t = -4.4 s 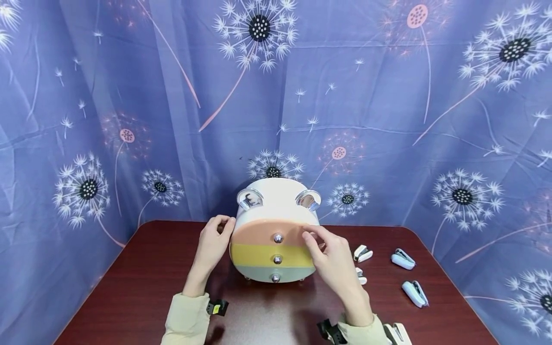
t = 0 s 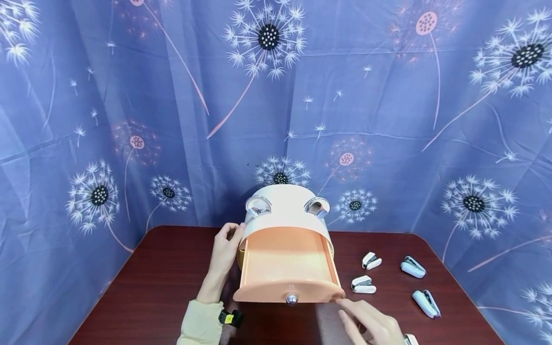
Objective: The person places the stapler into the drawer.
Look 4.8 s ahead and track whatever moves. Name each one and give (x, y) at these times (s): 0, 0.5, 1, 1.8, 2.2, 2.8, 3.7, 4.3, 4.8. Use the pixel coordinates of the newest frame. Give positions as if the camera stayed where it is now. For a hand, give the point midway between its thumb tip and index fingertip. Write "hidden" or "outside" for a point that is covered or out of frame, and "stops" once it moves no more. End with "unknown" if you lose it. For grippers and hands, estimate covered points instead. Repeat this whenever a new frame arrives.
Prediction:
pale pinkish-white mini stapler: (384, 342) (384, 342) (384, 342) (383, 334) (376, 305) (360, 255) (284, 255) (264, 258) (263, 260)
right hand: (341, 307) (363, 318) outside (387, 340) (378, 309) (359, 259) (289, 257) (267, 260) (266, 262)

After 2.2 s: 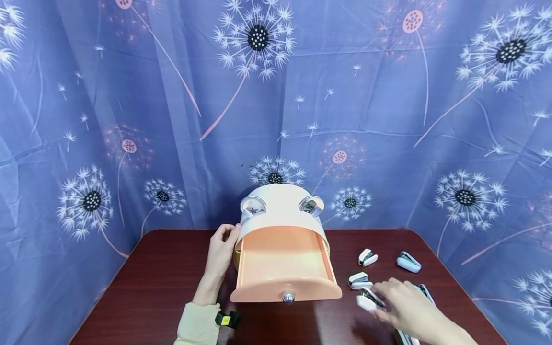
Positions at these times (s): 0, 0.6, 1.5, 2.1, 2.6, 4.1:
pale pinkish-white mini stapler: (371, 301) (353, 252) (279, 254) (259, 258) stops
right hand: (374, 305) (353, 255) (283, 256) (262, 260) (261, 262) (346, 263)

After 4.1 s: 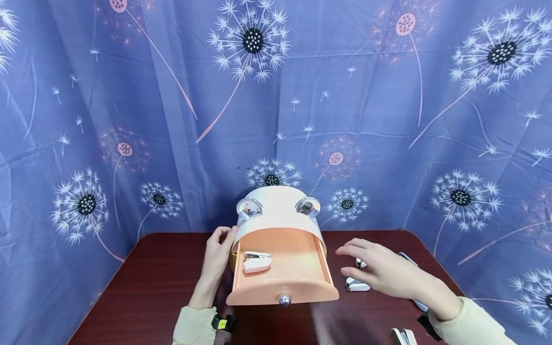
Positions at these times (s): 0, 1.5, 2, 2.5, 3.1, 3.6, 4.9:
beige mini stapler: (404, 337) (404, 337) (399, 335) (398, 335) (389, 300) (369, 258) (292, 250)
right hand: (342, 263) (394, 338) (396, 339) (400, 337) (388, 302) (366, 257) (293, 254)

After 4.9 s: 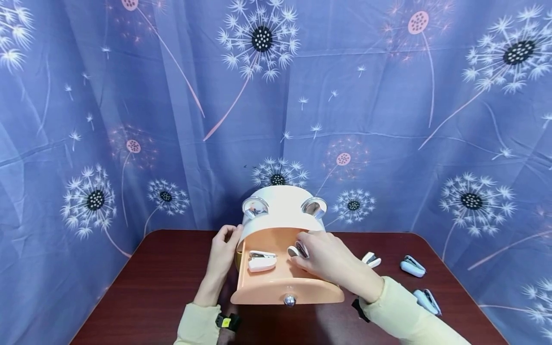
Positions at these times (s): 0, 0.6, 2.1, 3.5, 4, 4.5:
beige mini stapler: (298, 251) (284, 251) stops
right hand: (299, 255) (289, 251) (332, 233) (356, 281) (358, 284) (360, 277)

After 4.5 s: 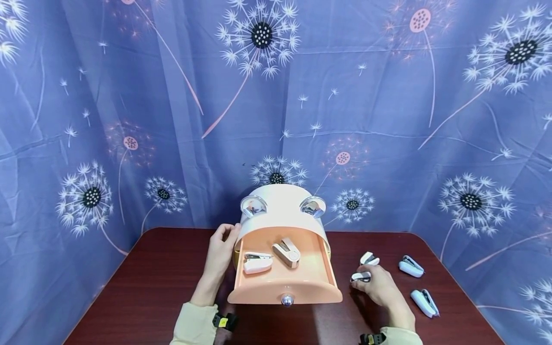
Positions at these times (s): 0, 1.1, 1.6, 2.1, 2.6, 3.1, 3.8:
white mini stapler: (361, 277) (368, 253) (345, 253) (319, 258) (307, 264) (305, 266) (302, 266)
right hand: (358, 277) (364, 252) (341, 255) (315, 261) (304, 268) (302, 270) (302, 259)

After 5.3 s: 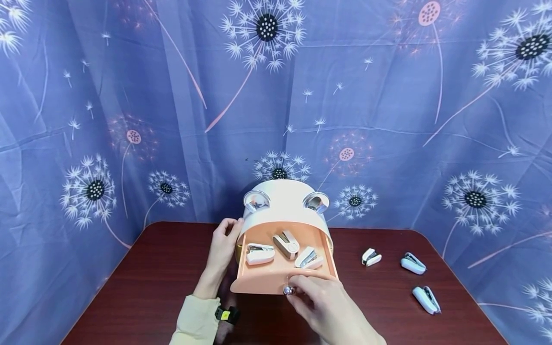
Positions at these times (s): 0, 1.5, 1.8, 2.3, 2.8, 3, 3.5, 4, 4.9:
peach drawer with silver knob: (285, 267) (282, 236) stops
yellow drawer with silver knob: hidden (278, 259) (278, 259) (278, 259) (279, 259) (279, 260) (279, 262) (281, 268) (284, 281)
right hand: (289, 293) (287, 242) (291, 246) (287, 263) (283, 264) (282, 264) (283, 267) (283, 282) (284, 308)

